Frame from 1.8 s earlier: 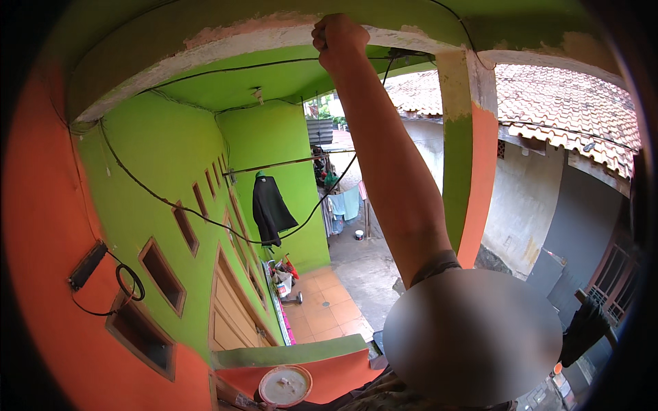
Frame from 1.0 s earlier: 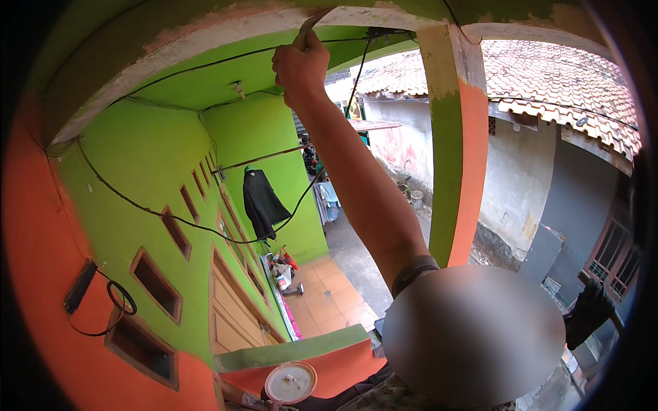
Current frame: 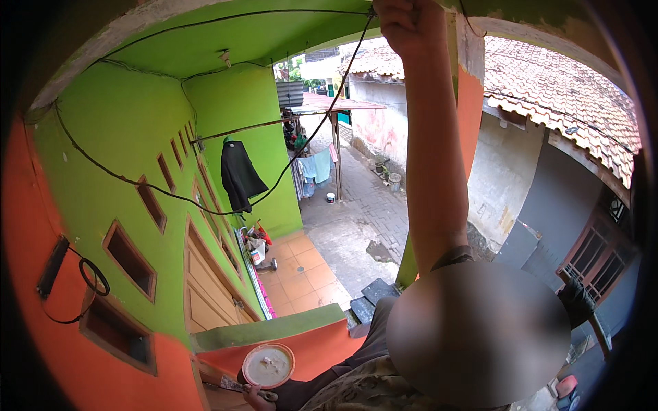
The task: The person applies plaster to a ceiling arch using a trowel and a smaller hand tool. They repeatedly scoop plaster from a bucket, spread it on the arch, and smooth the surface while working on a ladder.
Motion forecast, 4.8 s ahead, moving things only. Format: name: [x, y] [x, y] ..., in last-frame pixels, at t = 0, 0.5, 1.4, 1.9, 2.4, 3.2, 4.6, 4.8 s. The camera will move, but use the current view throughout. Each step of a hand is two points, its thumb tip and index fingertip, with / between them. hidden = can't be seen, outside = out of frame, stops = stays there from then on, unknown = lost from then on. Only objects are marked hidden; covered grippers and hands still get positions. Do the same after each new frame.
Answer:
round orange-rimmed plaster lid: [268, 366] [264, 360] [269, 351] [271, 352] [273, 351] [278, 351] [271, 353] [270, 352]
dark-bladed putty knife: hidden hidden [295, 335] [291, 352] [304, 350] [272, 347] [277, 356] [282, 347]
plaster-crusted putty knife: [243, 388] [239, 383] [247, 373] [255, 376] [264, 374] [271, 374] [257, 376] [253, 379]
left hand: [254, 384]/[254, 391] [253, 378]/[250, 382] [269, 372]/[259, 374] [276, 372]/[267, 375] [285, 369]/[278, 373] [288, 373]/[283, 375] [281, 373]/[272, 376] [276, 374]/[267, 377]
right hand: outside outside [314, 335]/[305, 330] [315, 354]/[305, 349] [312, 352]/[310, 350] [280, 345]/[279, 346] [299, 355]/[304, 354] [302, 340]/[302, 342]

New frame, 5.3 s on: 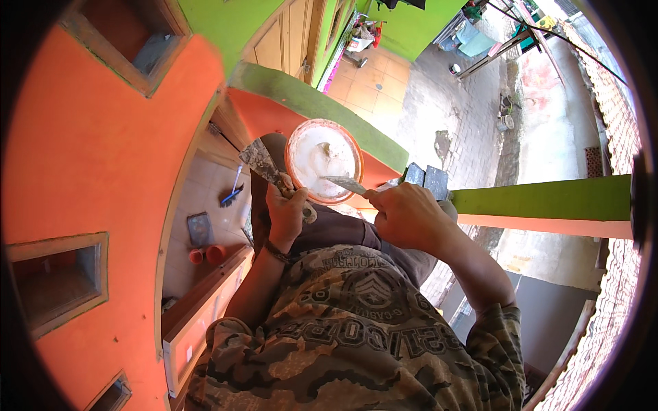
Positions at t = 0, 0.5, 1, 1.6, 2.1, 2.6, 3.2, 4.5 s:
round orange-rimmed plaster lid: [324, 161] [328, 159] [325, 156] [316, 187] [317, 194] [313, 198] [312, 199] [294, 199]
dark-bladed putty knife: [355, 187] [363, 156] [363, 163] [340, 187] [342, 182] [325, 211] [316, 197] [351, 208]
plaster-crusted putty knife: [272, 176] [289, 183] [283, 180] [278, 187] [276, 191] [271, 192] [274, 193] [238, 180]
left hand: [305, 187]/[292, 182] [319, 196]/[307, 195] [314, 191]/[304, 190] [300, 211]/[291, 201] [296, 213]/[289, 200] [293, 213]/[287, 201] [293, 214]/[288, 200] [260, 197]/[255, 186]
right hand: [388, 211]/[372, 197] [381, 169]/[376, 159] [388, 177]/[379, 171] [360, 194]/[353, 189] [364, 190]/[357, 182] [354, 220]/[341, 211] [346, 218]/[345, 215] [378, 210]/[367, 209]

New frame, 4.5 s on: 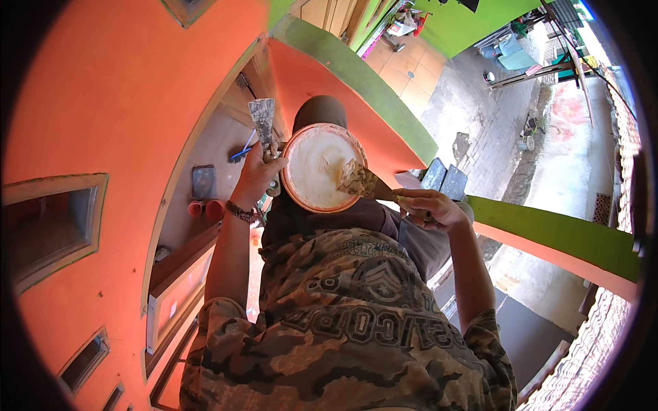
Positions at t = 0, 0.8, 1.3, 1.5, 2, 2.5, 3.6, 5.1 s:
round orange-rimmed plaster lid: [323, 167] [320, 169] [310, 170] [308, 171] [304, 174] [305, 180] [310, 140] [303, 150]
dark-bladed putty knife: [380, 190] [369, 182] [370, 167] [360, 160] [352, 163] [364, 176] [349, 182] [386, 134]
plaster-crusted putty knife: [265, 136] [270, 123] [288, 105] [299, 102] [302, 103] [285, 109] [244, 133] [236, 137]
left hand: [287, 158]/[283, 146] [286, 147]/[277, 143] [292, 134]/[288, 125] [298, 129]/[300, 119] [301, 131]/[297, 120] [292, 140]/[291, 132] [274, 151]/[269, 138] [258, 153]/[255, 157]
right hand: [409, 198]/[396, 194] [395, 189]/[388, 185] [394, 167]/[390, 163] [385, 159]/[381, 154] [375, 159]/[373, 159] [388, 182]/[385, 180] [375, 196]/[367, 195] [402, 167]/[390, 169]

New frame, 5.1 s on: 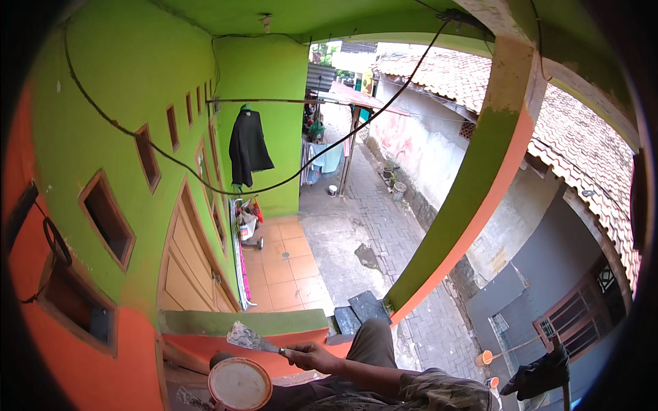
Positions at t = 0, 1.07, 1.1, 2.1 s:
round orange-rimmed plaster lid: [240, 384] [258, 363] stops
dark-bladed putty knife: [263, 345] [434, 4] [433, 3] [449, 1]
plaster-crusted putty knife: [195, 400] hidden hidden [200, 369]
left hand: [217, 402]/[216, 405] [230, 381]/[226, 387] [231, 383]/[225, 388] [230, 376]/[225, 379]
right hand: [289, 354]/[287, 359] [430, 21]/[427, 23] [428, 21]/[425, 22] [447, 15]/[450, 23]

